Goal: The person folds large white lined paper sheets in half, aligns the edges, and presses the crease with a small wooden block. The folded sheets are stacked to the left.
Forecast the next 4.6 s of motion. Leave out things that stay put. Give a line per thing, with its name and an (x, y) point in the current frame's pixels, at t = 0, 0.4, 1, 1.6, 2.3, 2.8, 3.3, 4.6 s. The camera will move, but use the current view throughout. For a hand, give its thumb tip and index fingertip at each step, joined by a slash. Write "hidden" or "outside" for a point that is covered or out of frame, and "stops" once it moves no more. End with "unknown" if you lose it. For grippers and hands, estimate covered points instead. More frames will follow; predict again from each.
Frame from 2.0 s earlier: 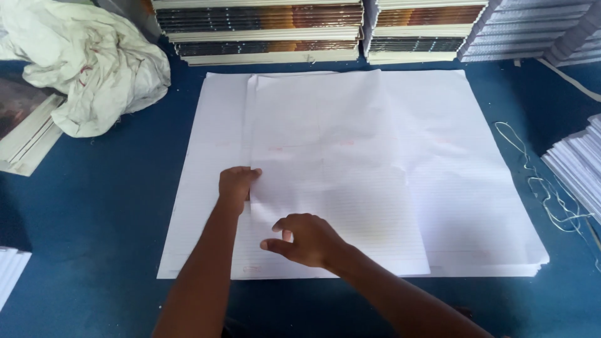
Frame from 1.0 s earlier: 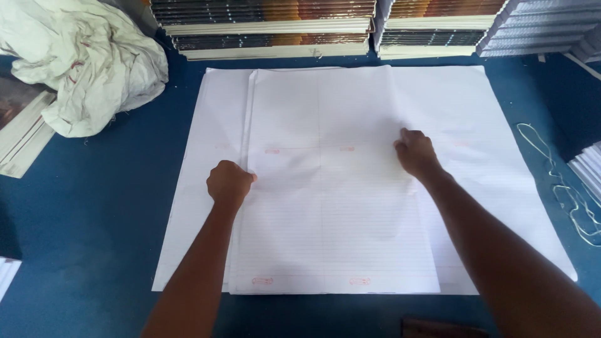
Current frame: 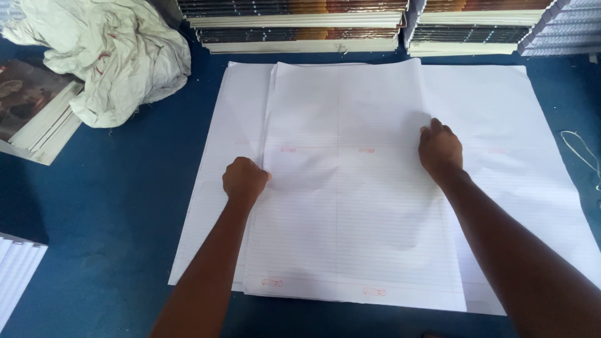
small dark wooden block: outside outside outside outside outside outside outside (414, 75)
left hand: (269, 177)/(257, 176) (270, 177)/(259, 177) (270, 177)/(257, 176) (261, 176)/(256, 176) (291, 185)/(275, 153) (317, 207)/(288, 154) (316, 207)/(302, 152) (315, 209)/(301, 152)
right hand: (423, 130)/(432, 126) (406, 139)/(422, 116) (399, 139)/(417, 118) (400, 141)/(418, 119) (421, 265)/(417, 233) (440, 316)/(438, 309) outside (419, 80)/(413, 62)

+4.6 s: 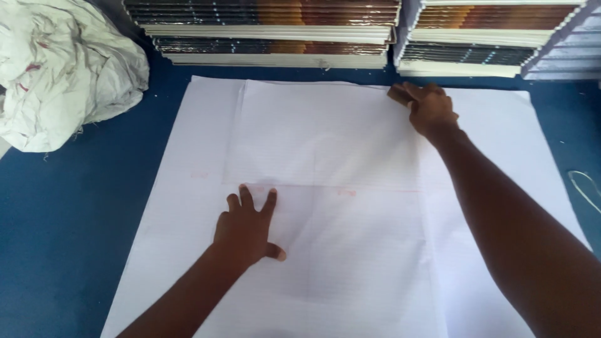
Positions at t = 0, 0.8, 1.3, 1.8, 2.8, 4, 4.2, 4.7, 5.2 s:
folded bunch of white lined sheets: (324, 207) (320, 219) (322, 221) (319, 222) (337, 226) (303, 221) (295, 223) (288, 222) (289, 225)
small dark wooden block: (406, 98) (408, 188) outside outside outside stops
left hand: (284, 262)/(271, 189) (281, 262)/(268, 191) (282, 260)/(270, 191) (272, 249)/(256, 206) (240, 227)/(236, 220) (236, 231)/(237, 221) (235, 230)/(237, 222) (235, 226)/(240, 222) (246, 226)/(242, 227)
right hand: (411, 103)/(405, 82) (420, 190)/(401, 170) outside outside (416, 216)/(412, 203) (323, 241)/(335, 196) (294, 260)/(308, 211) (280, 266)/(295, 213) (280, 270)/(294, 214)

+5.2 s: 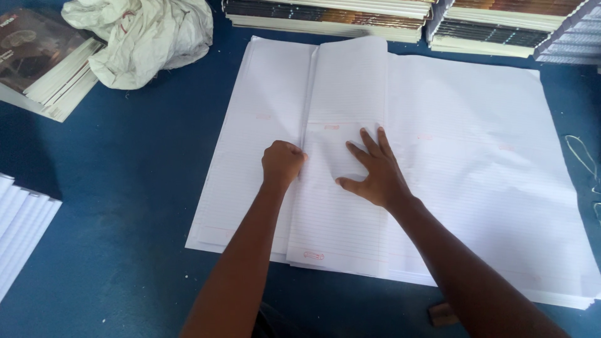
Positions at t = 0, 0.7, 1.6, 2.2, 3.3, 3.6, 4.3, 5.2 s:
small dark wooden block: (442, 315) (442, 315) (442, 315) (442, 315) (442, 315) (455, 312) (404, 202) (375, 166)
left hand: (306, 156)/(303, 158) (300, 157)/(300, 157) (302, 158)/(301, 157) (297, 158)/(297, 153) (325, 179)/(332, 131) (321, 179)/(341, 132) (322, 181)/(341, 134) (323, 198)/(338, 135)
right hand: (339, 185)/(350, 145) (341, 171)/(350, 141) (360, 160)/(377, 132) (358, 161)/(376, 134) (395, 214)/(393, 199) (455, 318)/(444, 292) (407, 215)/(388, 190) (381, 183)/(366, 164)

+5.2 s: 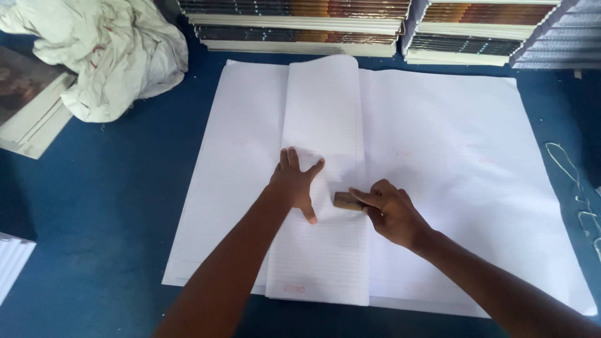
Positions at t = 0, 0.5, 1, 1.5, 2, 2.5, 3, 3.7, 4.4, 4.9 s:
folded bunch of white lined sheets: (323, 177) (325, 173) (325, 165) (324, 158) (327, 175) (330, 180) (330, 183) (331, 185) (330, 195) (315, 169)
small dark wooden block: (352, 201) (350, 117) (350, 75) (351, 66) (350, 119) (359, 222) (361, 317) outside outside outside
left hand: (309, 227)/(322, 160) (309, 230)/(322, 161) (312, 229)/(323, 162) (311, 228)/(324, 163) (313, 226)/(315, 156) (312, 228)/(318, 159) (312, 227)/(317, 159) (317, 231)/(309, 180) outside/(347, 250) (315, 233)/(321, 226)
right hand: (367, 210)/(350, 191) (365, 135)/(354, 117) (366, 92)/(361, 73) (366, 83)/(364, 64) (367, 134)/(358, 114) (372, 217)/(358, 199) (372, 285)/(348, 262) outside (362, 250)/(357, 251) (371, 210)/(375, 163)

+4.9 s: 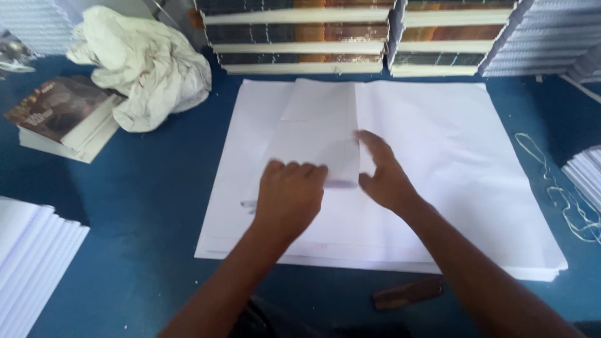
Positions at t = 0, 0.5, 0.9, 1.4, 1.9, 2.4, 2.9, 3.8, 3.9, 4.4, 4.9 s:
folded bunch of white lined sheets: (312, 139) (302, 101) (300, 27) (309, 48) (315, 48) (319, 55) (296, 63) (148, 199) (152, 216) (162, 232) (175, 209)
left hand: (314, 180)/(319, 177) (270, 134)/(222, 92) (255, 47)/(242, 23) outside (276, 64)/(258, 44) (287, 132)/(273, 125) (261, 126)/(252, 115) (103, 229)/(88, 223) (105, 242)/(88, 234) (121, 261)/(107, 257) (118, 249)/(98, 233)
right hand: (357, 172)/(357, 136) (347, 91)/(354, 84) (353, 21)/(350, 18) outside (365, 11)/(366, 0) (343, 133)/(346, 121) (325, 141)/(326, 133) (155, 253)/(170, 251) (158, 267)/(175, 265) (172, 283)/(186, 278) (181, 250)/(188, 251)

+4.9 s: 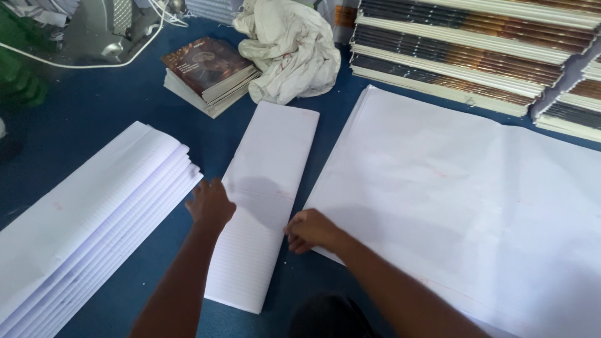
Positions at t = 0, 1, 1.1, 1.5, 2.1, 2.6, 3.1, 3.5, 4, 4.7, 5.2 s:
bunch of large white lined sheets: (490, 221) (490, 221) (490, 221) (490, 221) (490, 221) (493, 225) (510, 233) (519, 230) (498, 216) (498, 210) (503, 206)
left hand: (227, 204)/(215, 184) (431, 240)/(415, 239) (450, 251)/(435, 249) (565, 319)/(556, 316) outside outside outside outside outside outside outside
right hand: (285, 228)/(287, 231) outside outside outside outside outside outside outside outside outside outside

